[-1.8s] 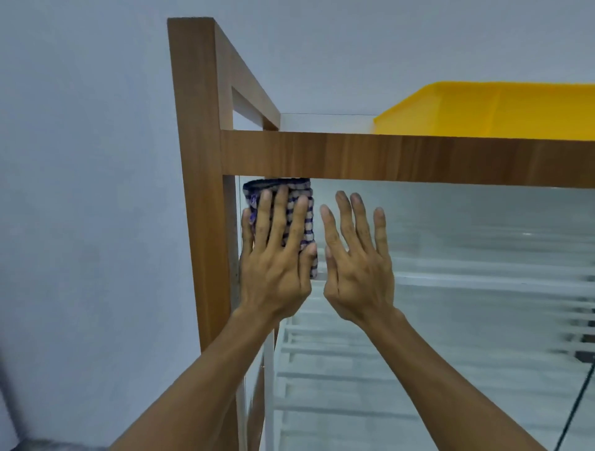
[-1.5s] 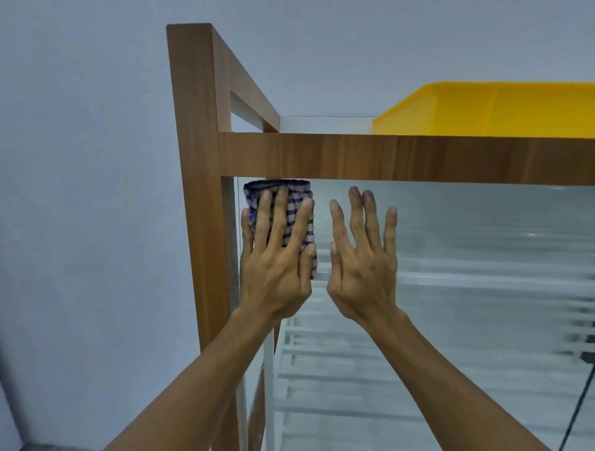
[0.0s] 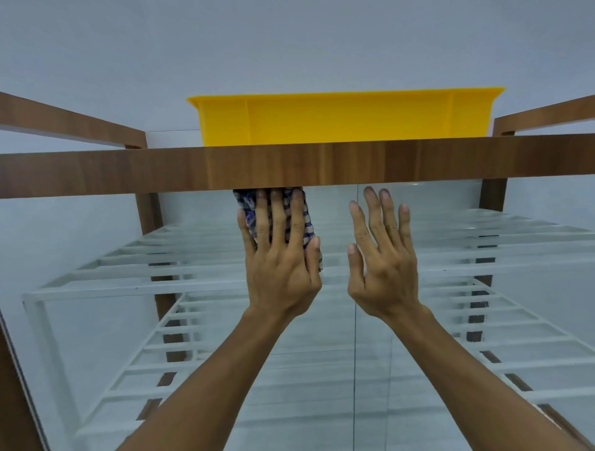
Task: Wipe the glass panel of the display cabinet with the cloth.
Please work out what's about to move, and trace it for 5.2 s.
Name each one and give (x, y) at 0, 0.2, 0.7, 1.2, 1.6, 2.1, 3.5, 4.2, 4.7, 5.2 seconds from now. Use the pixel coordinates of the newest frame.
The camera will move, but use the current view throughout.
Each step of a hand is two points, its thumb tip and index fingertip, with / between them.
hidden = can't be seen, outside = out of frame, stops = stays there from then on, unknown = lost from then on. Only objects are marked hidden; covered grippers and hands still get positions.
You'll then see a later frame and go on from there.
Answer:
blue and white checkered cloth: (277, 226) (318, 228) (236, 249) (3, 256) (73, 273) (195, 260) (189, 275) (75, 311) (203, 317) (257, 316)
left hand: (312, 233)/(291, 191) (347, 242)/(339, 201) (257, 270)/(248, 228) (48, 266)/(5, 227) (109, 285)/(84, 248) (227, 278)/(210, 238) (214, 292)/(202, 255) (109, 321)/(86, 285) (228, 339)/(216, 301) (282, 336)/(271, 298)
right hand: (357, 235)/(361, 197) (365, 235)/(365, 199) (283, 254)/(286, 215) (121, 265)/(107, 221) (153, 275)/(134, 236) (263, 268)/(268, 234) (230, 287)/(237, 252) (132, 314)/(128, 277) (239, 326)/(241, 286) (311, 346)/(318, 309)

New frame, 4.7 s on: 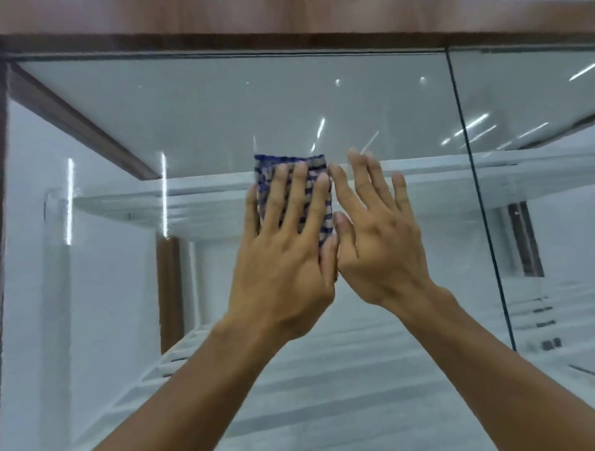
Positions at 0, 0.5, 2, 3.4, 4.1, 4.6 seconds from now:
blue and white checkered cloth: (294, 203) (362, 199) (83, 390) (360, 345) (46, 424) (282, 419)
left hand: (328, 234)/(313, 176) (398, 224)/(381, 166) (129, 395)/(84, 325) (398, 380)/(382, 303) (95, 432)/(55, 359) (314, 447)/(297, 372)
right hand: (342, 212)/(340, 161) (439, 232)/(438, 178) (199, 360)/(192, 287) (418, 363)/(416, 290) (175, 442)/(173, 362) (347, 426)/(336, 355)

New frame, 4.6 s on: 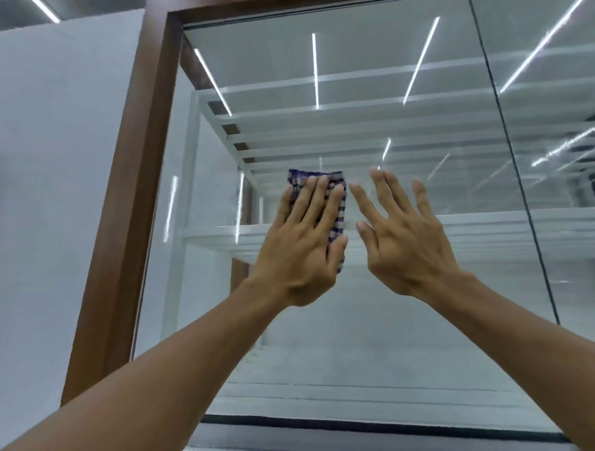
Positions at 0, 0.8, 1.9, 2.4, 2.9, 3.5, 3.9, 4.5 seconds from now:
blue and white checkered cloth: (316, 212) (460, 227) (196, 269) (392, 266) (498, 262) (328, 284) (175, 293) (356, 304)
left hand: (337, 232)/(328, 183) (490, 259)/(483, 206) (224, 281)/(208, 238) (417, 303)/(410, 246) (540, 301)/(520, 241) (357, 313)/(345, 258) (202, 308)/(188, 261) (377, 346)/(377, 288)
right hand: (363, 220)/(358, 180) (503, 248)/(504, 199) (280, 300)/(281, 251) (433, 285)/(436, 235) (567, 319)/(569, 265) (372, 306)/(372, 253) (236, 309)/(243, 262) (400, 310)/(407, 261)

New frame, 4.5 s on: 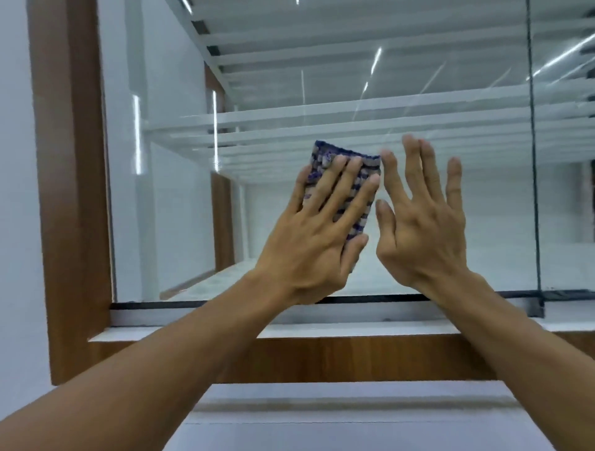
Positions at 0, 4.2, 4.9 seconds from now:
right hand: (384, 197)/(394, 145) outside outside

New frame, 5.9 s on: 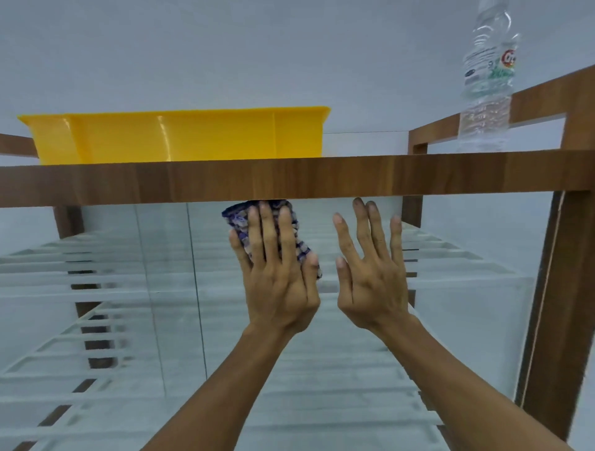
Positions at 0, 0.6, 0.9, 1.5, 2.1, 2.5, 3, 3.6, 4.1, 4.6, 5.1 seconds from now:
blue and white checkered cloth: (271, 238) (407, 235) (491, 232) (517, 248) (314, 253) (160, 267) (270, 271) (426, 266) (524, 268) (505, 274) (335, 289)
left hand: (307, 246)/(277, 205) (434, 252)/(426, 209) (517, 248)/(512, 206) (537, 270)/(538, 229) (336, 265)/(328, 225) (187, 272)/(157, 238) (297, 287)/(289, 246) (446, 283)/(444, 243) (541, 288)/(549, 249) (522, 294)/(527, 255) (355, 303)/(352, 263)
right hand: (341, 248)/(344, 208) (458, 241)/(458, 204) (545, 255)/(554, 213) (569, 257)/(585, 217) (351, 266)/(352, 226) (250, 279)/(238, 233) (365, 277)/(360, 239) (460, 266)/(476, 228) (570, 272)/(588, 237) (544, 281)/(574, 248) (376, 297)/(390, 257)

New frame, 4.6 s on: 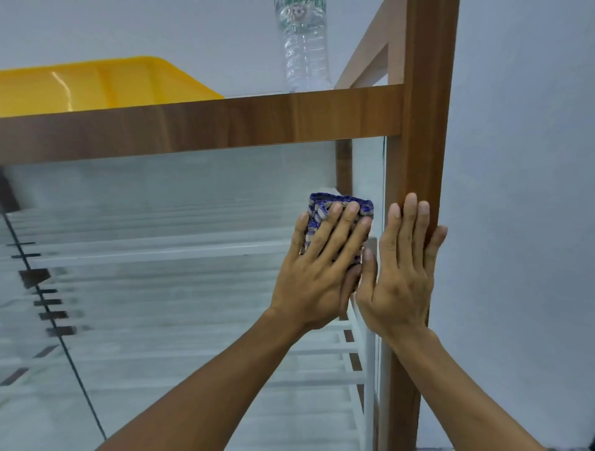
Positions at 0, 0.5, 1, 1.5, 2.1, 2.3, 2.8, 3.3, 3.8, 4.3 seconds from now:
blue and white checkered cloth: (338, 235) (157, 255) (6, 289) (104, 290) (305, 291) (354, 273) (299, 322) (169, 324) (25, 359) (141, 356)
left hand: (357, 256)/(359, 214) (182, 270)/(171, 229) (44, 297)/(12, 261) (135, 302)/(107, 263) (324, 314)/(331, 270) (374, 297)/(381, 256) (320, 342)/(322, 308) (191, 336)/(175, 303) (50, 366)/(15, 332) (161, 369)/(147, 335)
right hand: (377, 242)/(402, 203) (201, 263)/(214, 221) (74, 282)/(66, 240) (168, 312)/(161, 276) (346, 320)/(362, 275) (374, 326)/(391, 285) (335, 349)/(356, 307) (200, 337)/(206, 303) (80, 358)/(64, 330) (186, 350)/(176, 325)

